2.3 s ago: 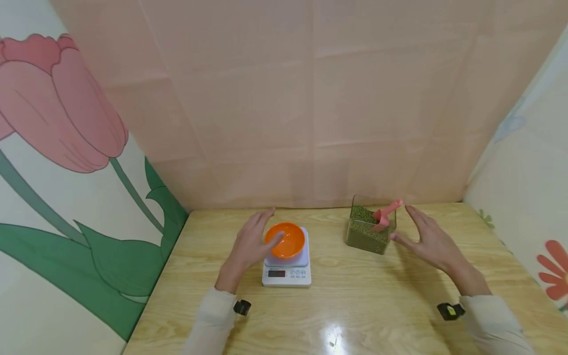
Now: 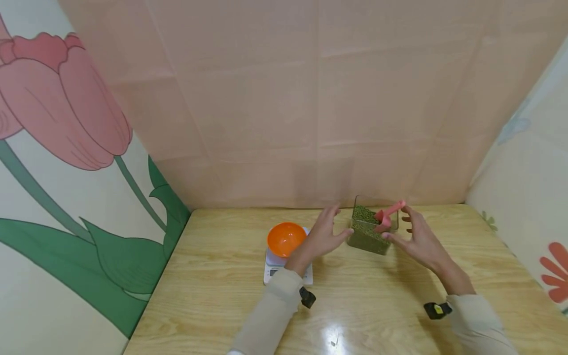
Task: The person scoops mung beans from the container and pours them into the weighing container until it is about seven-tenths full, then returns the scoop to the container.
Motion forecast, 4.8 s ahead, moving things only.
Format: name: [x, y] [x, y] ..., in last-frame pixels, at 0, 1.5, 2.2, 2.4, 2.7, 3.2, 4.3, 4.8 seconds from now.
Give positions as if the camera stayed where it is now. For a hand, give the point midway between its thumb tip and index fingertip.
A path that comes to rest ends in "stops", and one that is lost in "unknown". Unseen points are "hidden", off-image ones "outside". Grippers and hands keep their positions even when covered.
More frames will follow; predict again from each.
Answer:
clear container of mung beans: [373, 230] [372, 229] [371, 230] [370, 231] [369, 233] [365, 235] [357, 241] [353, 244]
pink plastic scoop: [384, 219] [384, 219] [383, 219] [381, 220] [379, 222] [376, 224] [367, 231] [363, 233]
left hand: [357, 216] [369, 221] [368, 221] [367, 222] [365, 225] [361, 228] [352, 237] [347, 241]
right hand: [405, 217] [399, 219] [398, 219] [396, 219] [395, 221] [392, 225] [382, 232] [378, 236]

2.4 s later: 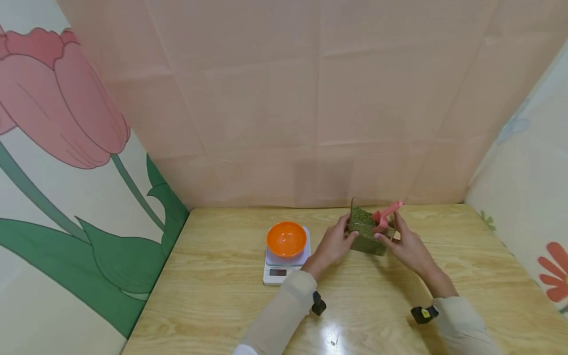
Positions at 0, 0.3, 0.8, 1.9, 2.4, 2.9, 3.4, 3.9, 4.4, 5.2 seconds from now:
clear container of mung beans: [370, 231] [368, 232] [365, 235] [357, 241] [353, 244] [349, 247] [345, 249] stops
pink plastic scoop: [381, 220] [379, 221] [375, 224] [367, 230] [363, 233] [359, 236] [356, 238] stops
left hand: [367, 222] [364, 224] [361, 228] [351, 236] [347, 240] [343, 244] [341, 247] [340, 248] stops
right hand: [396, 219] [395, 221] [392, 225] [382, 232] [378, 236] [373, 239] [371, 241] stops

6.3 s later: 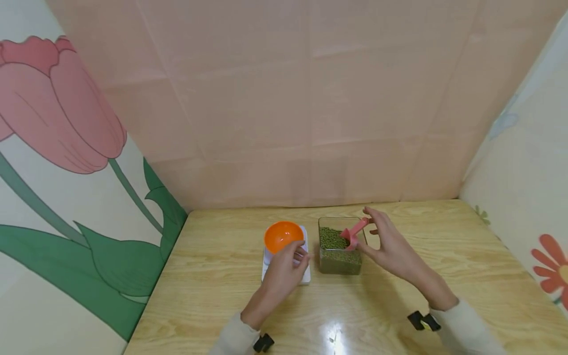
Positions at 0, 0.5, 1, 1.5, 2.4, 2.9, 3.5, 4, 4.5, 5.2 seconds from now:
left hand: [318, 250] [307, 252] [290, 252] [281, 256] [283, 274] stops
right hand: [370, 226] [366, 224] [363, 226] [361, 227] [358, 235] [360, 236] [367, 236] [367, 234] [371, 233] [375, 229]

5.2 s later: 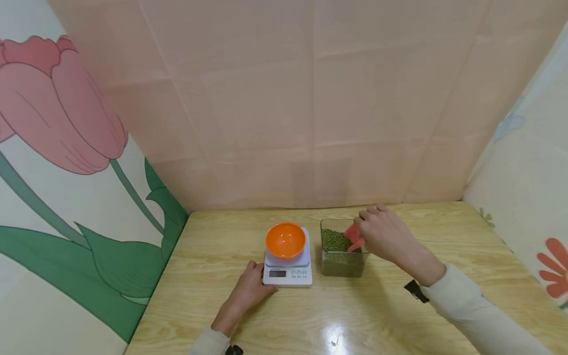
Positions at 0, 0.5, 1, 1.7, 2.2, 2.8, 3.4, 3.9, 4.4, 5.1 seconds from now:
pink plastic scoop: [355, 237] [355, 235] [356, 233] [353, 238] [351, 238] [349, 238] [347, 239] [345, 239] stops
right hand: [378, 232] [382, 229] [381, 230] [374, 236] [372, 235] [370, 235] [368, 236] [363, 237] [358, 237] [358, 239]

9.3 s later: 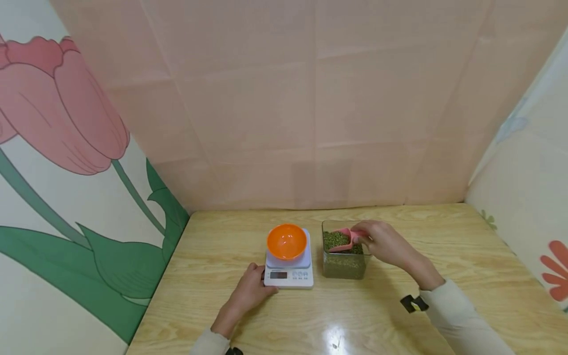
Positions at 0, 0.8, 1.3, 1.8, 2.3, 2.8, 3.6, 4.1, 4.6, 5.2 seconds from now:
pink plastic scoop: [343, 240] [345, 238] [347, 235] [347, 233] [348, 231] [348, 229] [341, 226] [334, 226] [327, 227] [320, 227]
right hand: [363, 237] [367, 233] [368, 230] [370, 228] [373, 228] [372, 227] [365, 223] [358, 225] [351, 226] [343, 225]

